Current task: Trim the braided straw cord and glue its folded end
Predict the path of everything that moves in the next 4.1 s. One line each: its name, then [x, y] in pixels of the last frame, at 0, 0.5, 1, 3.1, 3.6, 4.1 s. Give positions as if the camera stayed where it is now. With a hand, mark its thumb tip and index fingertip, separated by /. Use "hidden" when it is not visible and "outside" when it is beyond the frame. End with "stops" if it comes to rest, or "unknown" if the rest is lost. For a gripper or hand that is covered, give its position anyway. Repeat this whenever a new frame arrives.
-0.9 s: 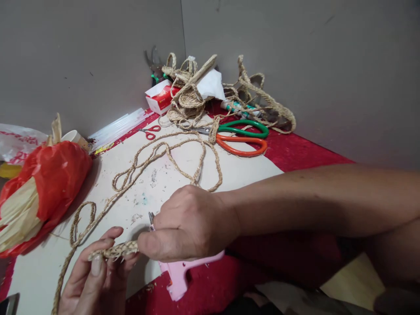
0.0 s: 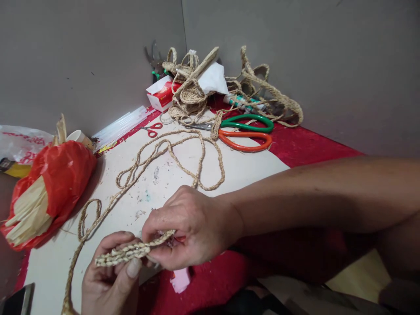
braided straw cord with woven end: [130, 251] [134, 253] [134, 261] [149, 262] [146, 263] [87, 272]
left hand: [138, 255]/[126, 242] [144, 256]/[126, 245] [143, 259]/[133, 263] unknown
right hand: [153, 253]/[148, 246] [153, 256]/[152, 248] [157, 260]/[157, 254] [163, 257]/[161, 253] [165, 248]/[155, 254] [167, 267]/[169, 247]

